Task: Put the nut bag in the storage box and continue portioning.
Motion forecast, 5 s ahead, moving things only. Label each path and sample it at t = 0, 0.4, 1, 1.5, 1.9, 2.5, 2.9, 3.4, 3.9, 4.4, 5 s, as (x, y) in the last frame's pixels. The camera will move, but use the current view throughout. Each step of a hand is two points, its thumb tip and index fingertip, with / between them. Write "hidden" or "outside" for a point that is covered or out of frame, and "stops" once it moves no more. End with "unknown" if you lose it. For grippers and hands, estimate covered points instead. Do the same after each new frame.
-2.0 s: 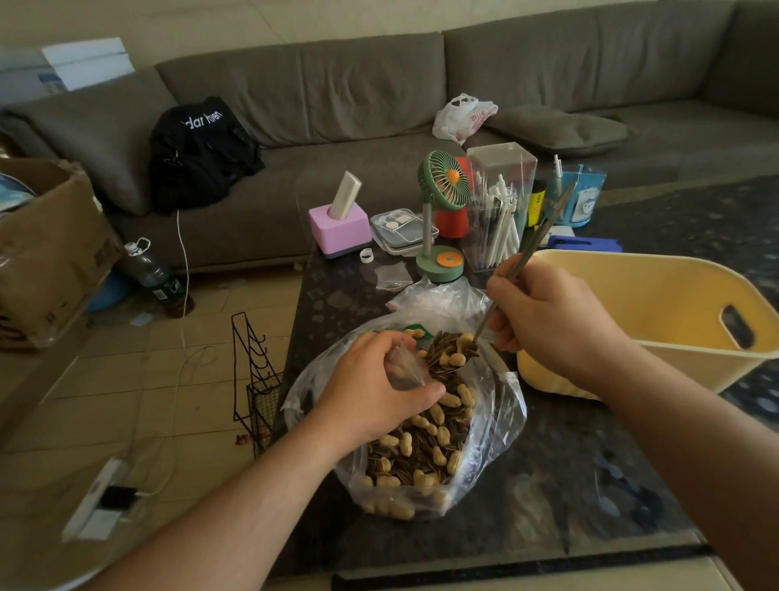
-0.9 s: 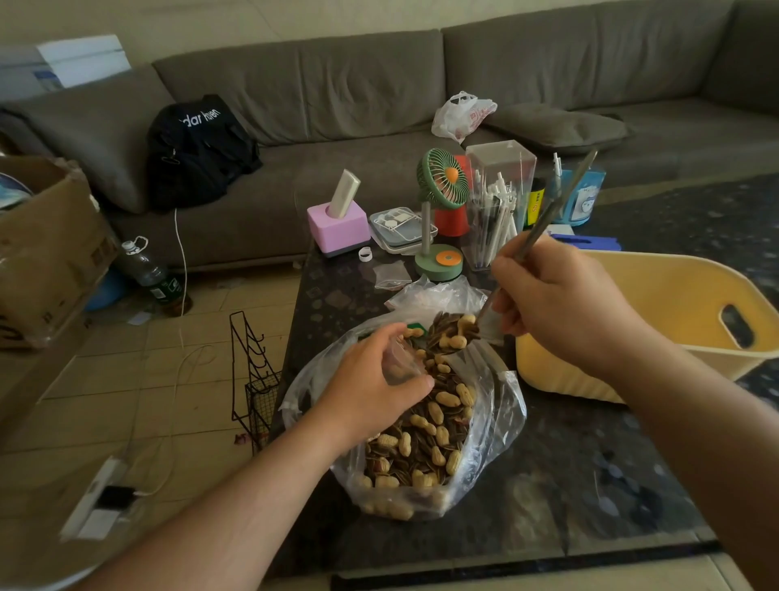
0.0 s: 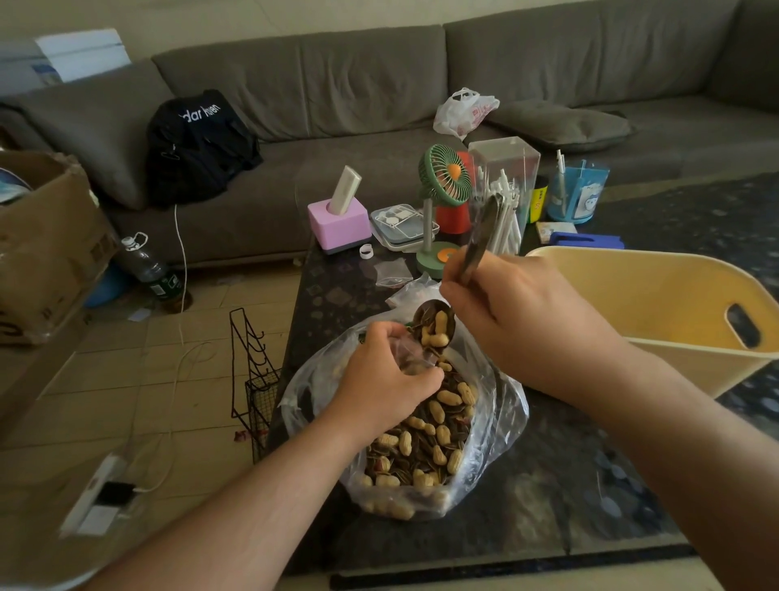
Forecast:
metal ladle: (463, 278) (450, 290) (453, 291) (461, 280) (453, 296) (481, 304) (454, 366) (441, 373) (443, 358) (472, 335) (524, 273)
small clear zip bag: (410, 355) (411, 354) (409, 352) (402, 341) (403, 344) (395, 351) (368, 328) (361, 324) (362, 325) (366, 323) (393, 350)
left hand: (441, 370)/(408, 331) (441, 367)/(408, 330) (437, 366)/(406, 329) (427, 353)/(396, 315) (429, 356)/(393, 317) (418, 359)/(389, 329) (395, 335)/(364, 317) (391, 331)/(356, 309) (384, 333)/(354, 315) (389, 317)/(385, 314) (412, 347)/(393, 329)
right hand: (447, 283)/(454, 292) (440, 291)/(448, 297) (440, 293)/(448, 302) (453, 277)/(448, 281) (448, 290)/(441, 288) (459, 292)/(476, 314) (435, 351)/(445, 374) (434, 354)/(426, 365) (435, 354)/(429, 359) (468, 319)/(461, 337) (514, 257)/(505, 276)

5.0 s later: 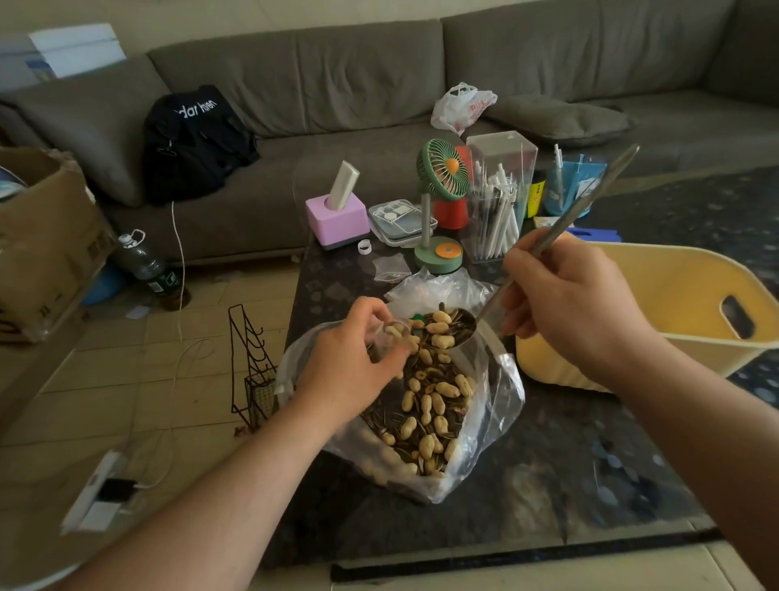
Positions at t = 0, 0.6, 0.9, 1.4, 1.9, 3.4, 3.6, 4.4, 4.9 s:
metal ladle: (521, 266) (474, 297) (465, 313) (456, 327) (452, 333) (472, 314) (460, 327) (472, 316) (455, 312)
small clear zip bag: (392, 344) (403, 350) (407, 354) (405, 348) (400, 344) (385, 336) (384, 338) (373, 339) (384, 336)
left hand: (411, 340)/(392, 322) (427, 355)/(394, 292) (433, 363)/(397, 302) (432, 357)/(394, 303) (422, 349)/(387, 298) (387, 313)/(390, 314) (392, 321)/(392, 322) (384, 331)/(379, 328) (404, 352)/(375, 278)
right hand: (512, 250)/(503, 268) (458, 295)/(462, 307) (447, 314)/(470, 341) (441, 334)/(443, 325) (446, 337)/(438, 324) (462, 313)/(468, 320) (448, 332)/(454, 329) (463, 309)/(462, 324) (449, 310)/(444, 304)

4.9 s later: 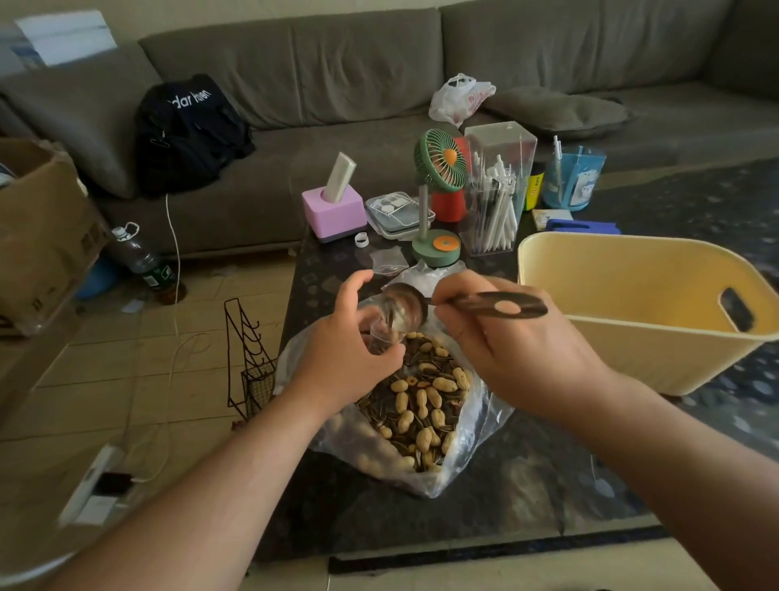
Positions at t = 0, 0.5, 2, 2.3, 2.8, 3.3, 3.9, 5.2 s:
metal ladle: (453, 303) (454, 352) (468, 423) stops
small clear zip bag: (381, 329) (369, 337) (421, 316) (421, 320) (418, 332) (406, 333) (407, 333) (415, 322)
left hand: (402, 345)/(372, 270) (374, 330)/(378, 339) (445, 340)/(432, 302) (438, 334)/(435, 301) (413, 315)/(426, 306) (398, 314)/(411, 310) (395, 304)/(408, 306) (389, 294)/(396, 291)
right hand: (447, 302)/(442, 296) (452, 360)/(424, 343) (430, 317)/(432, 295) (433, 322)/(435, 295) (441, 293)/(435, 292) (434, 276)/(441, 287) (426, 303)/(426, 314) (440, 290)/(437, 301)

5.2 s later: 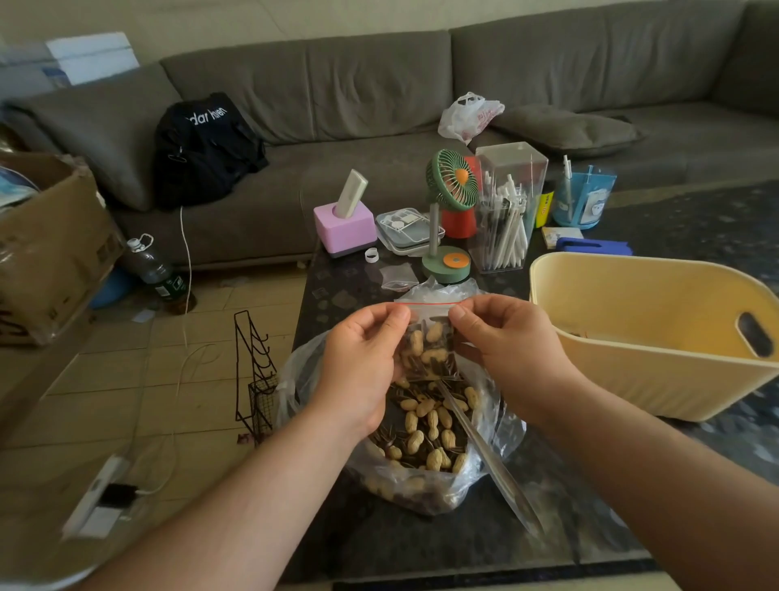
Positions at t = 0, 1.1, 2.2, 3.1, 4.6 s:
left hand: (401, 313)/(407, 310) (400, 306)/(411, 306) (411, 313)/(425, 306) (423, 319)/(434, 315) (425, 327)/(402, 287)
right hand: (452, 310)/(448, 321) (452, 302)/(454, 312) (438, 314)/(435, 319) (438, 319)/(440, 324) (425, 333)/(426, 347)

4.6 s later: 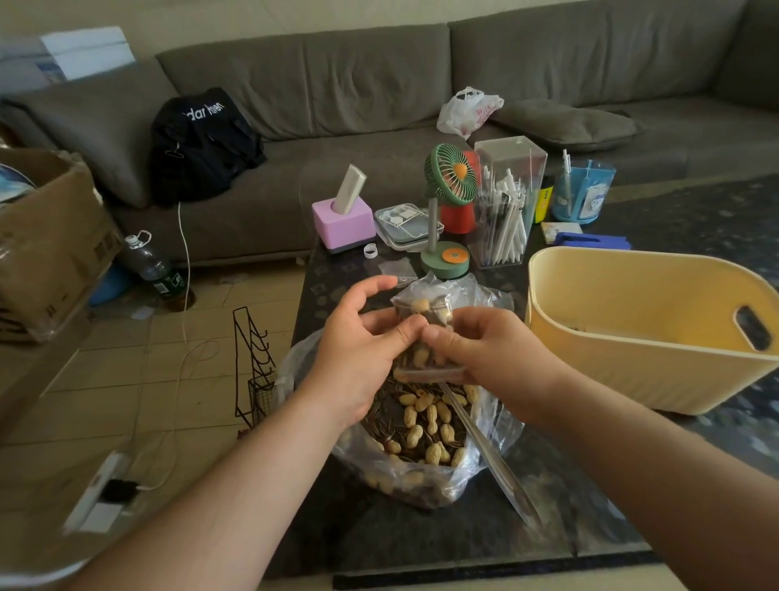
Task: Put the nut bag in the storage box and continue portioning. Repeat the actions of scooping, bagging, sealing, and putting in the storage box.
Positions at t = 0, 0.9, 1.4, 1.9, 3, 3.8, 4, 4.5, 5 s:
small clear zip bag: (427, 338) (432, 328) (431, 333) (437, 333) (611, 328) (616, 347) (596, 348) (594, 352) (595, 345)
yellow plastic storage box: (652, 324) (652, 324) (652, 324) (652, 324) (681, 331) (670, 339) (673, 336) (668, 335) (653, 330)
left hand: (424, 321)/(401, 282) (426, 319)/(435, 317) (436, 338)/(432, 312) (427, 316)/(438, 314) (535, 327)/(538, 286) (531, 338)/(537, 299) (532, 338)/(541, 300) (530, 330)/(531, 290) (465, 258)/(470, 243)
right hand: (424, 328)/(425, 341) (427, 343)/(427, 321) (439, 309)/(430, 328) (441, 309)/(433, 319) (621, 327)/(597, 305) (642, 325)/(608, 302) (616, 353)/(577, 326) (611, 350)/(586, 344) (521, 281)/(497, 269)

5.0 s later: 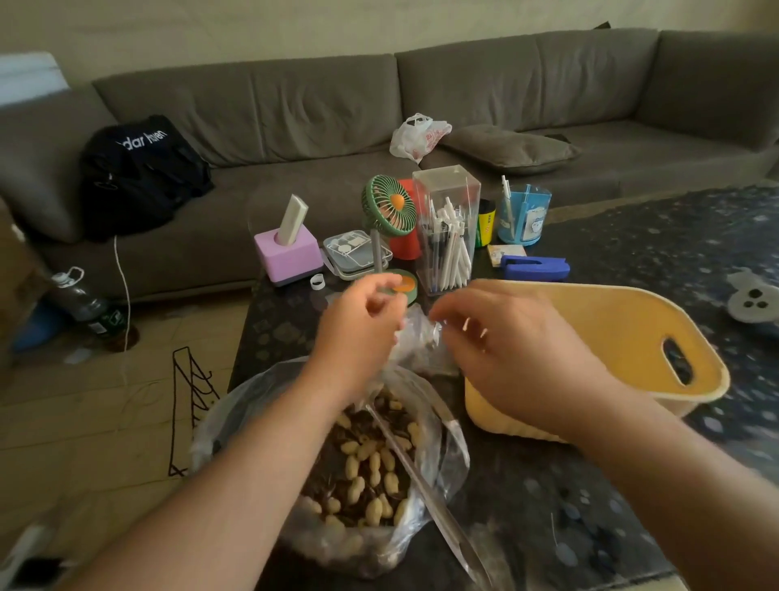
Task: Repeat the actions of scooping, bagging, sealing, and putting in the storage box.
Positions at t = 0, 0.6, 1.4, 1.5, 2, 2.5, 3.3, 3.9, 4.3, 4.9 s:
metal ladle: (411, 473) (411, 473) (411, 473) (411, 473) (411, 473) (411, 473) (386, 411) (398, 397) (422, 388) (409, 394)
small clear zip bag: (337, 301) (331, 297) (332, 378) (329, 377) (317, 408) (304, 400) (315, 402) (308, 403) (310, 405) (307, 398)
left hand: (399, 295)/(404, 278) (331, 330)/(341, 317) (343, 389)/(355, 348) (333, 388)/(347, 347) (356, 449)/(323, 330) (335, 426)/(316, 361) (340, 412)/(325, 369) (334, 411)/(314, 364) (337, 412)/(319, 368) (320, 420)/(321, 371)
right hand: (447, 323)/(423, 311) (381, 408)/(363, 396) (335, 362)/(333, 364) (330, 366)/(328, 372) (334, 389)/(331, 397) (368, 409)/(363, 417) (381, 421)/(357, 402) (389, 380)/(388, 397) (411, 374)/(412, 385) (397, 387)/(393, 406)

